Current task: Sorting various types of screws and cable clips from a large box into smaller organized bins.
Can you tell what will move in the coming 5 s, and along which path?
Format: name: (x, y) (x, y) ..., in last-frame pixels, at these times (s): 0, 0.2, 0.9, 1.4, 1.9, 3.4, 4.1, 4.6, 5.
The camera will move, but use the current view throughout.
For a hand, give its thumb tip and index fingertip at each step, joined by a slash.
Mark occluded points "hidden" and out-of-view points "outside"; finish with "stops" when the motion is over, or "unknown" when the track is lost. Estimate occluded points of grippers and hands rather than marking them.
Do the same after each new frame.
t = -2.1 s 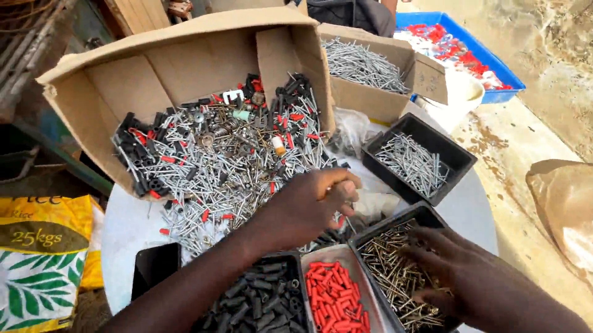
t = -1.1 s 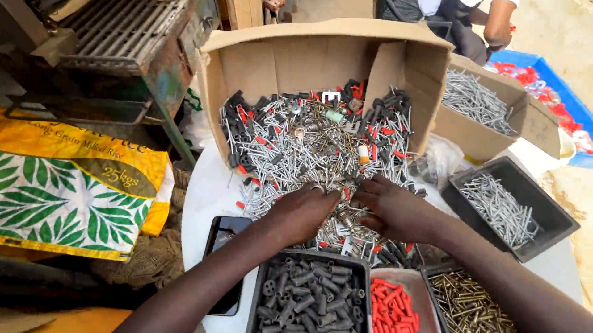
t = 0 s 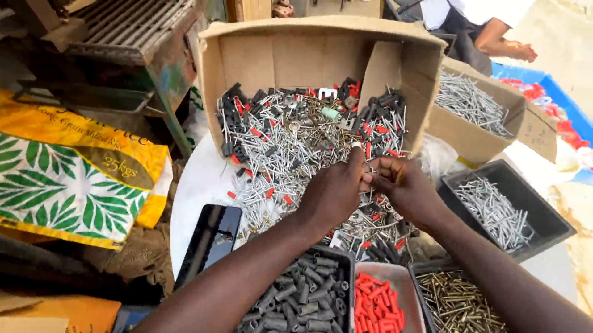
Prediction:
left hand: (358, 181)/(359, 166) (349, 176)/(358, 166) (332, 169)/(337, 160) (332, 159)/(325, 148) (334, 193)/(323, 176) (346, 177)/(338, 175) (333, 194)/(328, 197) (340, 201)/(334, 198) (340, 187)/(332, 176)
right hand: (363, 177)/(357, 174) (375, 178)/(363, 161) (338, 218)/(331, 211) (345, 181)/(340, 199) (351, 216)/(339, 196) (348, 210)/(346, 198) (357, 201)/(354, 194) (362, 181)/(359, 185) (366, 176)/(360, 178)

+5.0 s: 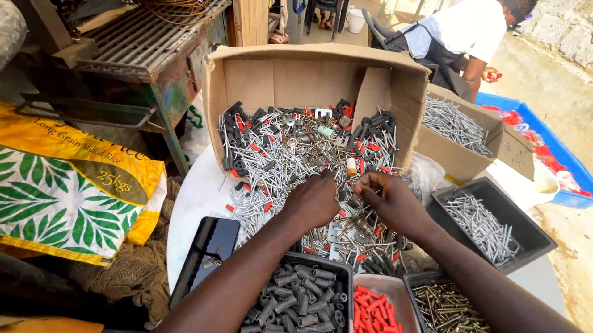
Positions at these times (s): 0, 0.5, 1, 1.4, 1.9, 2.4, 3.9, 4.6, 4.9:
left hand: (335, 198)/(327, 188) (330, 170)/(344, 170) (337, 159)/(335, 178) (335, 157)/(336, 169) (336, 166)/(334, 173) (343, 194)/(342, 191) (340, 160)/(333, 169) (336, 159)/(331, 163) (336, 158)/(331, 161)
right hand: (359, 188)/(353, 190) (355, 199)/(344, 195) (346, 209)/(352, 211) (346, 207)/(349, 206) (344, 193)/(347, 195) (356, 182)/(355, 197) (319, 235)/(344, 235) (320, 229)/(347, 234) (328, 224)/(350, 230)

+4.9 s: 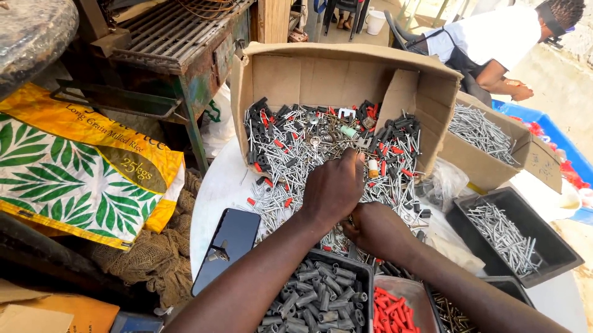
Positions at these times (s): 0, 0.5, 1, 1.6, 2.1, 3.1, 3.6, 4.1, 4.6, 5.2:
bunch of brass screws: hidden hidden hidden hidden hidden (327, 217) (335, 224) (328, 196) (331, 187) (315, 180)
bunch of brass screws: hidden (373, 196) hidden hidden (366, 187) (372, 182) (365, 192) (362, 196) (367, 190) (372, 183)
left hand: (362, 158)/(355, 160) (352, 146)/(351, 155) (346, 149)/(348, 151) (350, 151)/(350, 152) (329, 143)/(338, 149) (325, 232)/(326, 229) (338, 238)/(335, 232) (339, 210)/(333, 213) (347, 199)/(347, 199) (326, 161)/(325, 175)
right hand: (347, 223)/(369, 231) (372, 180)/(361, 189) (342, 214)/(358, 218) (333, 216)/(352, 219) (363, 176)/(358, 184) (370, 171)/(367, 178) (354, 178)/(353, 190) (347, 201)/(350, 208) (344, 219)/(353, 221) (374, 165)/(367, 182)

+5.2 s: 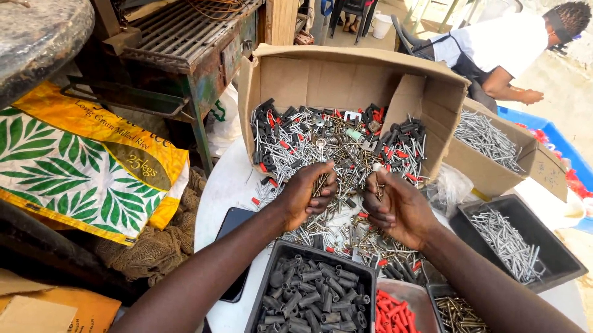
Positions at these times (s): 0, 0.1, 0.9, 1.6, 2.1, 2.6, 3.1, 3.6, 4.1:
bunch of brass screws: (321, 183) (326, 191) (317, 192) (309, 193) (315, 192) (323, 194) (328, 191) (332, 189) (337, 185)
bunch of brass screws: (378, 188) (375, 191) (359, 208) (383, 191) (378, 202) hidden hidden hidden hidden
left hand: (332, 165)/(331, 179) (340, 174)/(336, 187) (314, 231)/(305, 220) (322, 182)/(324, 189) (333, 179)/(333, 190) (329, 198)/(316, 211) (318, 215)/(317, 209) (333, 198)/(327, 212) (358, 196)/(351, 192)
right hand: (380, 170)/(372, 187) (357, 197)/(354, 210) (347, 219)/(345, 223) (384, 182)/(376, 187) (365, 188)/(360, 198) (358, 195)/(354, 206) (358, 194)/(354, 206) (362, 190)/(358, 205) (366, 188)/(364, 197)

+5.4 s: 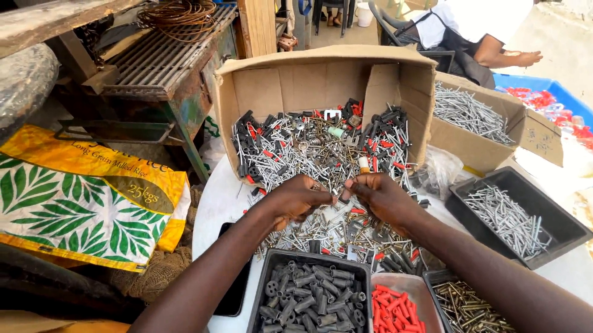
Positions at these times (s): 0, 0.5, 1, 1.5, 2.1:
bunch of brass screws: (317, 188) (316, 190) (329, 198) (316, 193) (299, 186)
bunch of brass screws: hidden (358, 193) (370, 177) hidden hidden
left hand: (335, 201)/(329, 208) (337, 199)/(336, 198) (335, 214)/(336, 207) (335, 214)/(331, 209) (300, 154)/(310, 170)
right hand: (347, 184)/(345, 200) (340, 194)/(338, 203) (363, 171)/(360, 179) (352, 166)/(353, 184) (332, 208)/(333, 208)

